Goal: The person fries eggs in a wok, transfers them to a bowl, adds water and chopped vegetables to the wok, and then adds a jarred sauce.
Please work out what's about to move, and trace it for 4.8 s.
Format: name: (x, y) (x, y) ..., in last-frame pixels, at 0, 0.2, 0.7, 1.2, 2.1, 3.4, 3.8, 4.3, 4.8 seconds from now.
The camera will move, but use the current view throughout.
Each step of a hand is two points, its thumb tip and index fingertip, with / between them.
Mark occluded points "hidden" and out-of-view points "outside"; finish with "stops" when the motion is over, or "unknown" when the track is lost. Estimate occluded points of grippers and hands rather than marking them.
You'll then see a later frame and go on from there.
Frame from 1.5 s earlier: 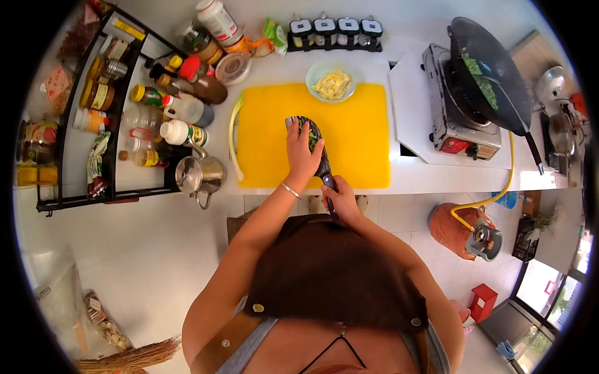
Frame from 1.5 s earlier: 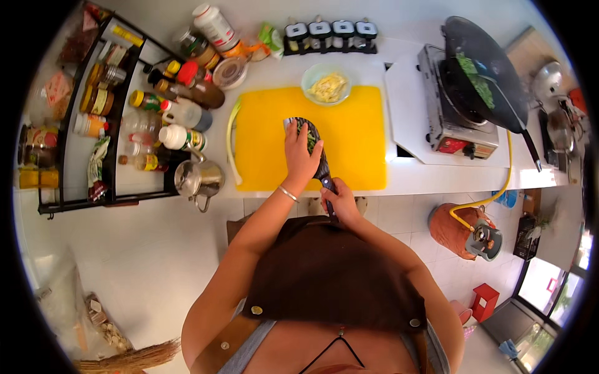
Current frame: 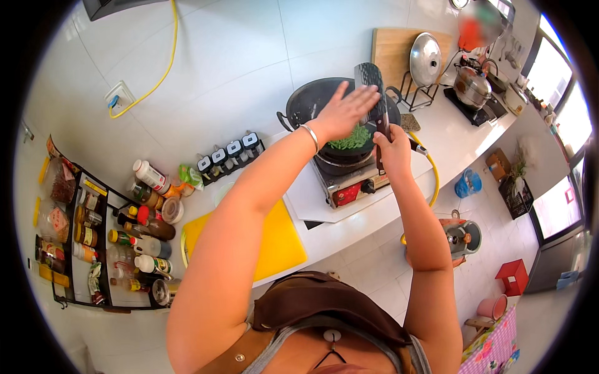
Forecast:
cleaver with dark handle: (373, 101) (385, 102) (313, 189) (270, 234) (261, 241) stops
pile of chopped green beans: (352, 137) (337, 130) stops
metal spatula with black handle: (382, 129) (382, 129) (382, 129) (382, 129) (396, 127) (394, 129) (353, 98) (386, 114) (349, 110)
left hand: (353, 114)/(376, 96) (333, 105)/(333, 94) (232, 152)/(224, 140) (226, 278)/(215, 272) (232, 285)/(212, 274) (231, 284)/(209, 270) stops
right hand: (376, 135)/(379, 131) (387, 146)/(394, 126) (349, 230)/(340, 206) (292, 263)/(279, 250) (440, 132)/(423, 120) (436, 132)/(420, 124) (382, 110)/(364, 102) (419, 107)/(403, 105) (378, 109)/(370, 108)

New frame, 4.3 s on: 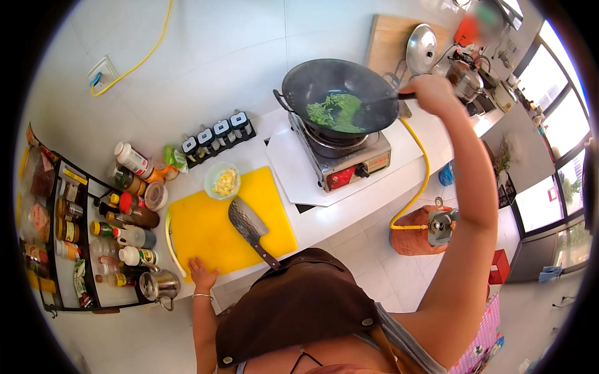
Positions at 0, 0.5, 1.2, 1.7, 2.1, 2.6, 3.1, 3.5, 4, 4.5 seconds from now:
metal spatula with black handle: (386, 98) (347, 92) (358, 86) (367, 94) (344, 92) (359, 83) (391, 101) (352, 80) (369, 97) (393, 92)
right hand: (421, 95)/(404, 91) (379, 93)/(370, 92) (382, 93)/(371, 88) (397, 91)/(391, 90) (372, 92)/(364, 89) (380, 87)/(372, 82) (432, 90)/(416, 87) (370, 85)/(366, 83) (397, 89)/(388, 86) (433, 85)/(417, 80)

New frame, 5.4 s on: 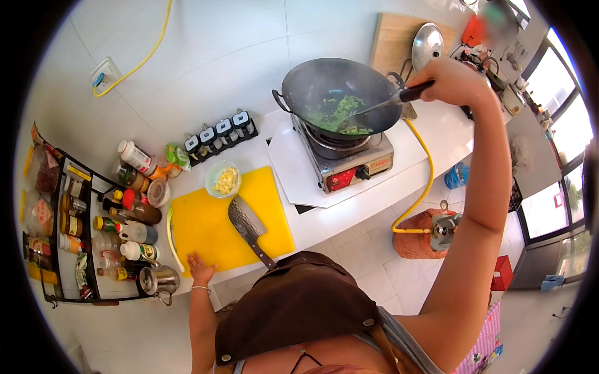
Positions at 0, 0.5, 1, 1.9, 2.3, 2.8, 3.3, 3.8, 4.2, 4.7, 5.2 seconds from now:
metal spatula with black handle: (379, 106) (368, 92) (358, 77) (367, 94) (374, 113) (355, 124) stops
tall bottle of yellow oil: (40, 274) (40, 274) (40, 274) (40, 274) (40, 274) (40, 274) (40, 274) (40, 274) hidden (42, 287) (39, 279)
left hand: (216, 265)/(193, 251) (215, 266)/(192, 252) (214, 267)/(189, 252) (220, 270)/(196, 255) (227, 265)/(202, 251) (71, 271)/(57, 272) (57, 247)/(45, 262) (49, 266)/(48, 268) unknown
right hand: (426, 96)/(411, 87) (407, 93)/(392, 87) (387, 86)/(376, 78) (392, 107)/(383, 93) (412, 135)/(400, 117) (340, 167)/(340, 156) (320, 193)/(314, 185) (325, 198)/(318, 189) (337, 203)/(328, 192) (327, 203)/(320, 193) (328, 208)/(321, 198)

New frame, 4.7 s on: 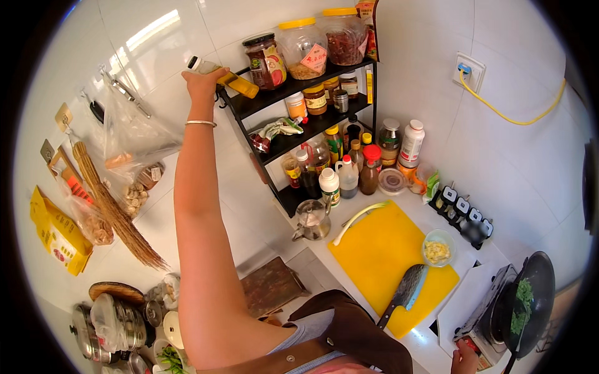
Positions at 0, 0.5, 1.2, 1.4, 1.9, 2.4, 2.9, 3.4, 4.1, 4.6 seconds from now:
glass jar of dark sauce: (266, 64) (266, 64) (266, 57) (265, 58) (313, 86) (405, 279) (403, 297) (395, 285) (388, 281) (375, 283)
black jar lid: (258, 41) (258, 41) (261, 39) (261, 40) (309, 69) (418, 281) (416, 298) (406, 285) (413, 277) (421, 306)
left hand: (229, 67)/(187, 70) (237, 63)/(193, 53) (284, 57)/(247, 58) (283, 57)/(247, 61) (335, 102)/(306, 75) (406, 299)/(413, 280) (397, 314)/(415, 294) (398, 297)/(403, 282) (380, 293)/(398, 274) (371, 299)/(390, 262)
right hand: (456, 353)/(461, 343) (450, 354)/(455, 344) (444, 360)/(450, 350) (440, 361)/(445, 351) (434, 329)/(446, 306) (406, 281)/(432, 274) (407, 297)/(428, 290) (404, 278)/(413, 275) (406, 276)/(412, 269) (438, 303)/(433, 303)

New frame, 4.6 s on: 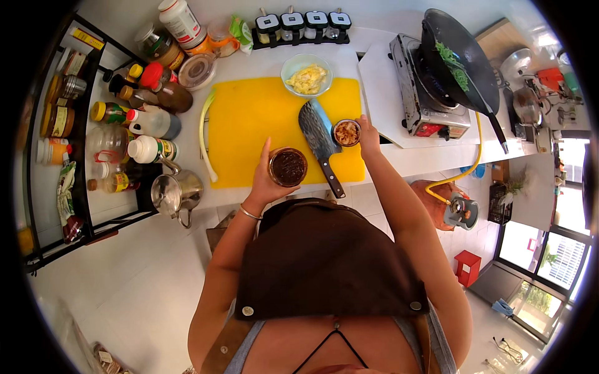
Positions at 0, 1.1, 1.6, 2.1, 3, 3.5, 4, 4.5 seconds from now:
metal spatula with black handle: (484, 105) (497, 107) (511, 103) (512, 108) (513, 102) (515, 105) (510, 130) (485, 66)
glass jar of dark sauce: (286, 168) (470, 53) (489, 38) (488, 38) (486, 38) (484, 35) (480, 25) (353, 102)
left hand: (301, 185)/(275, 139) (461, 77)/(462, 30) (460, 31)/(478, 17) (458, 27)/(480, 18) (454, 29)/(474, 18) (452, 30)/(468, 12) (466, 26)/outside (367, 125)/(343, 66)
right hand: (359, 118)/(354, 121) (516, 145)/(516, 122) (517, 158)/(527, 140) (513, 157)/(525, 141) (512, 148)/(524, 130) (515, 149)/(525, 132) (524, 165)/(525, 148) (501, 99)/(496, 80)

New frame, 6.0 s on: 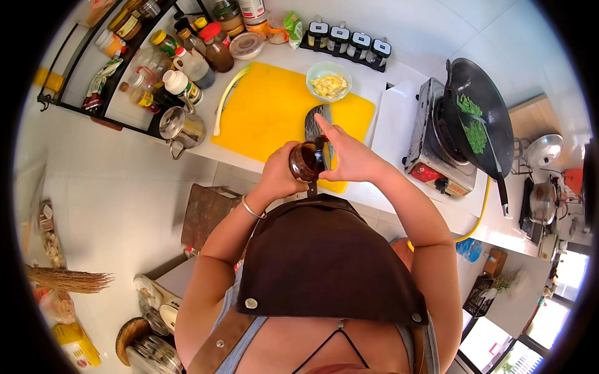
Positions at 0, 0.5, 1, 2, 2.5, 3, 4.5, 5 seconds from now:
metal spatula with black handle: (494, 159) (494, 159) (494, 159) (502, 163) (506, 165) (508, 129) (505, 130) (497, 117)
glass jar of dark sauce: (305, 163) (277, 141) (109, 52) (78, 41) (67, 38) stops
black jar lid: (325, 154) (278, 133) (107, 35) hidden hidden hidden hidden hidden
left hand: (308, 184)/(302, 146) (307, 158)/(291, 118) (144, 42)/(113, 39) unknown
right hand: (323, 175)/(318, 119) (287, 142)/(282, 112) (309, 143)/(306, 116) (508, 200)/(522, 189) (516, 202)/(519, 185) (519, 157)/(519, 152) (527, 160)/(524, 148) (523, 149)/(521, 136)

